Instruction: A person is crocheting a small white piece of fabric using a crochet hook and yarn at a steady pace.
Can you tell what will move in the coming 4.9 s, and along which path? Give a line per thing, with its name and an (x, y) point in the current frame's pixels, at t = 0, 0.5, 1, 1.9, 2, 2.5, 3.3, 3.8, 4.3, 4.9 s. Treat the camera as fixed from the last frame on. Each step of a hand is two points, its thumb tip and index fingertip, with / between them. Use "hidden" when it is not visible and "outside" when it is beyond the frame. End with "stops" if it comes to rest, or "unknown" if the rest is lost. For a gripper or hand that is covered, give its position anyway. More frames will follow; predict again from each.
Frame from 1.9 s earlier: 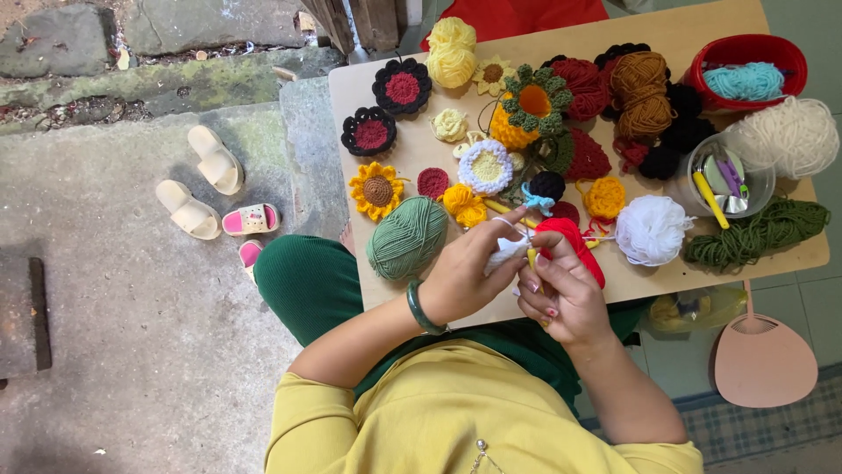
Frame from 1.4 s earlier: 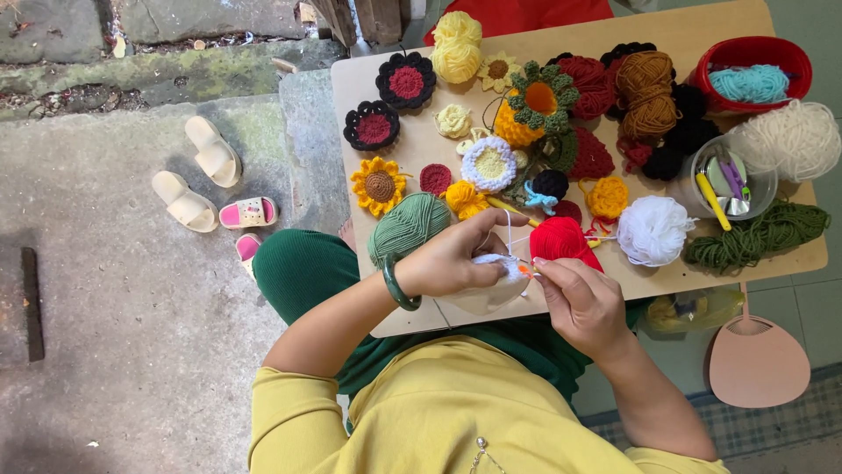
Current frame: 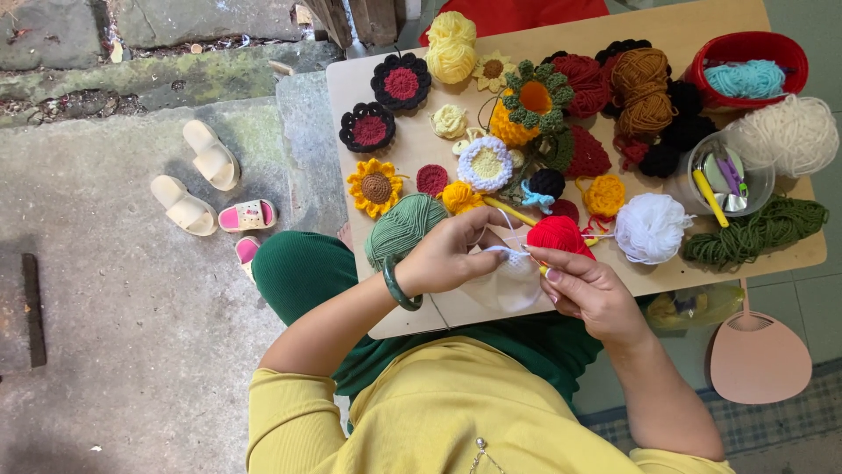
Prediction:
white crocheted fabric piece: (505, 279) (495, 282) (510, 245) (505, 257) (502, 268) (501, 258) (484, 276) (506, 256) (526, 241) (518, 243)
yellow-handled crochet hook: (550, 275) (548, 275) (537, 261) (541, 265) (542, 272) (529, 263) (550, 277) (533, 276) (511, 268) (483, 257)
left hand: (507, 259)/(519, 228) (499, 261)/(509, 233) (503, 251)/(510, 235) (494, 250)/(505, 218) (496, 249)/(509, 216) (515, 252)/(518, 201) (488, 273)/(510, 253) (507, 255)/(512, 242) (496, 234)/(497, 237) (477, 252)/(483, 251)
right hand: (552, 275)/(532, 248) (555, 287)/(520, 262) (535, 273)/(513, 248) (549, 278)/(518, 254) (541, 272)/(512, 243) (529, 263)/(522, 233) (553, 282)/(541, 272) (536, 269)/(538, 250) (525, 269)/(542, 261) (525, 262)/(538, 276)

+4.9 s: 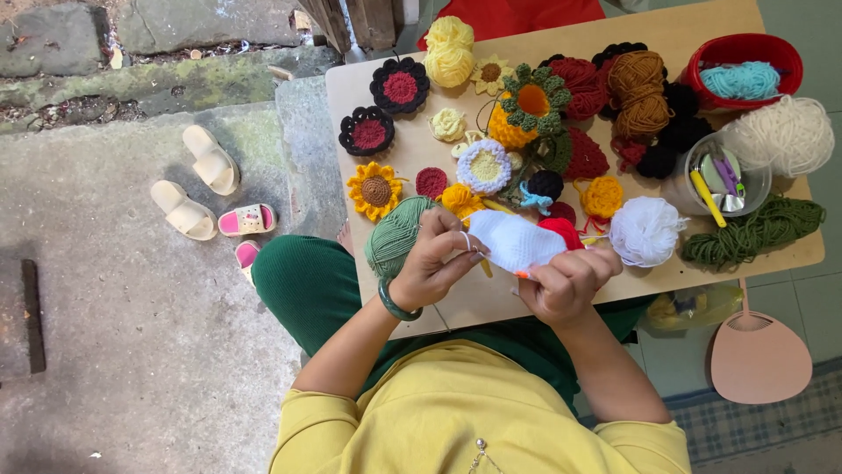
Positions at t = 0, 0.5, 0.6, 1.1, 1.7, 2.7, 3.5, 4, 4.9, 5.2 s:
white crocheted fabric piece: (517, 242) (510, 232) (509, 230) (516, 233) (507, 228) (508, 230) (525, 229) (536, 231) (516, 249) (513, 249)
yellow-handled crochet hook: (483, 257) (484, 243) (485, 243) (485, 243) (485, 248) (490, 256) (497, 233) (504, 239) (491, 244) (490, 243)
left hand: (477, 252)/(483, 250) (472, 230)/(472, 237) (471, 228)/(469, 234) (467, 227)/(467, 229) (461, 226)/(457, 225) (464, 218)/(462, 217) (497, 200)/(497, 194) (518, 196)/(521, 190) (538, 209)/(539, 209) (535, 209)/(539, 208)
right hand: (525, 261)/(537, 275) (512, 255)/(518, 260) (509, 253)/(514, 257) (500, 257)/(487, 258) (517, 262)/(519, 265) (502, 262)/(503, 261) (491, 269)/(486, 272) (484, 285)/(487, 282) (504, 275)/(512, 260) (500, 276)/(505, 257)

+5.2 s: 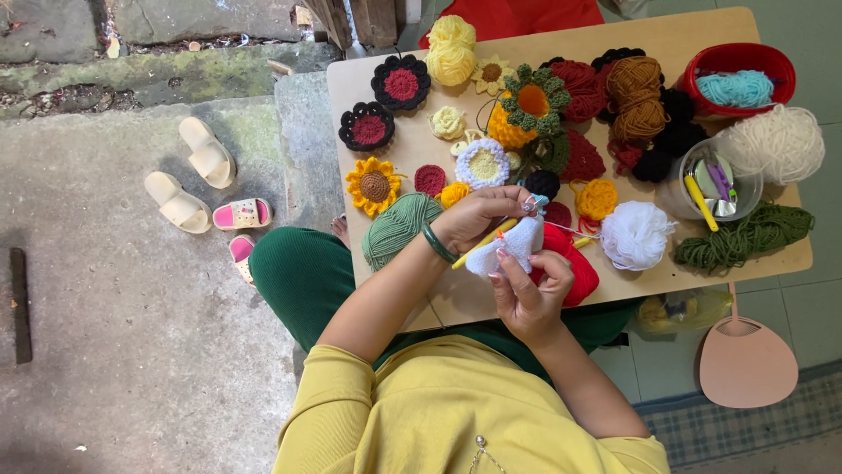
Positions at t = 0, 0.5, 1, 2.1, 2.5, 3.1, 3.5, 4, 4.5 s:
white crocheted fabric piece: (509, 249) (509, 249) (515, 232) (515, 220) (517, 220) (520, 218) (517, 215) stops
yellow-handled crochet hook: (487, 242) (484, 244) hidden (488, 220) (490, 226) (491, 229) stops
left hand: (532, 209)/(536, 209) (524, 210)/(532, 208) (498, 197)/(506, 192) (484, 193)/(487, 190) (486, 194)/(491, 190) (489, 196)/(495, 192) (487, 190)/(491, 186) (488, 194)/(493, 191) (481, 195)/(484, 189)
right hand: (496, 275)/(501, 257) (494, 276)/(497, 256) (470, 280)/(472, 266) (489, 266)/(495, 259) (486, 265)/(489, 260) (474, 279)/(478, 268) (478, 276)/(483, 264) (487, 275)/(495, 261) (494, 270)/(506, 256)

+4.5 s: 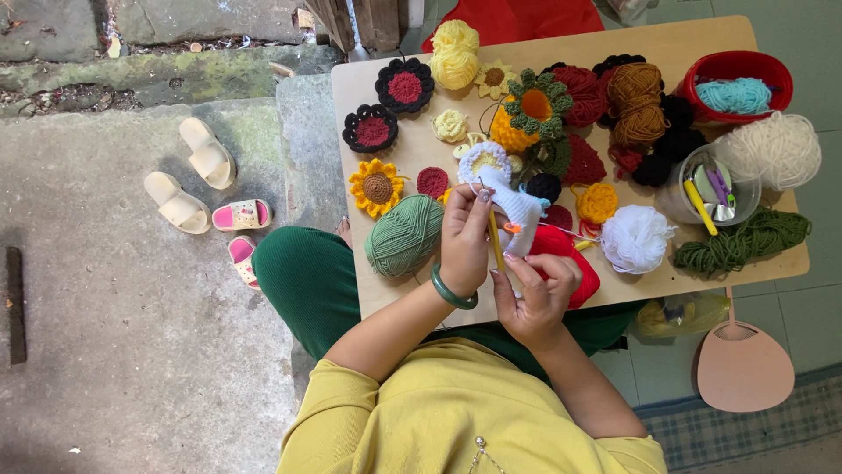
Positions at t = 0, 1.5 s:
white crocheted fabric piece: (517, 213) (509, 293)
yellow-handled crochet hook: (495, 234) (542, 259)
left hand: (485, 197)/(487, 191) (511, 254)/(521, 220)
right hand: (497, 271)/(508, 258) (549, 266)/(537, 241)

